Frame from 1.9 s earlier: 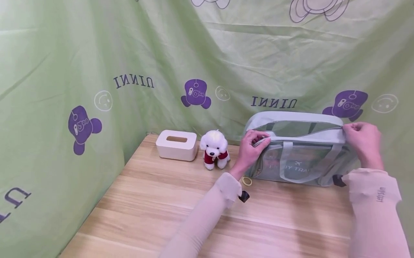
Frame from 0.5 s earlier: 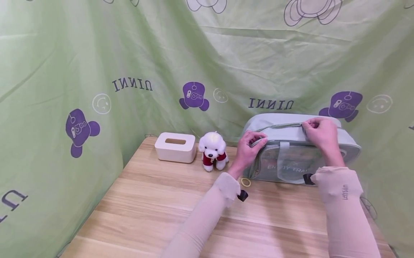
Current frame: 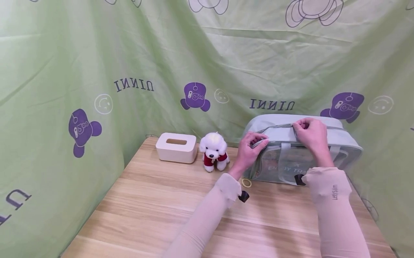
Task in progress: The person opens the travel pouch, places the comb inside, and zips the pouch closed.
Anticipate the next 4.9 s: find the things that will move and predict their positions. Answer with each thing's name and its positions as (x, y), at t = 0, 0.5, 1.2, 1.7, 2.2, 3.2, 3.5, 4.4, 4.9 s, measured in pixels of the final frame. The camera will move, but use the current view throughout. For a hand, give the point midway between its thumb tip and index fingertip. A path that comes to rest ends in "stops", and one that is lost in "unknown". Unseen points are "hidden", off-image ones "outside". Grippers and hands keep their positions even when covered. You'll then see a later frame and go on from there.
left hand: (268, 140) (269, 139) (268, 138) (269, 138) (269, 136) (271, 127) (269, 126) (261, 122) (252, 125)
right hand: (298, 125) (288, 126) (275, 126) (275, 126) (282, 135) stops

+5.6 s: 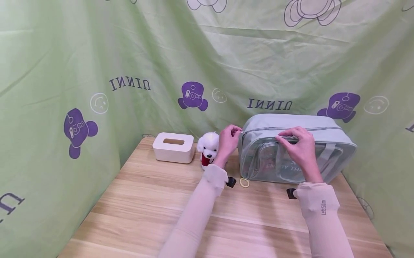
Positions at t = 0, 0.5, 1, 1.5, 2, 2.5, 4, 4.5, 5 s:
left hand: (241, 131) (241, 134) (246, 134) (245, 135) (245, 135) (245, 134) (246, 143) (246, 149) (245, 149)
right hand: (280, 136) (280, 137) (270, 137) (264, 137) (262, 138) (257, 135) (261, 136) stops

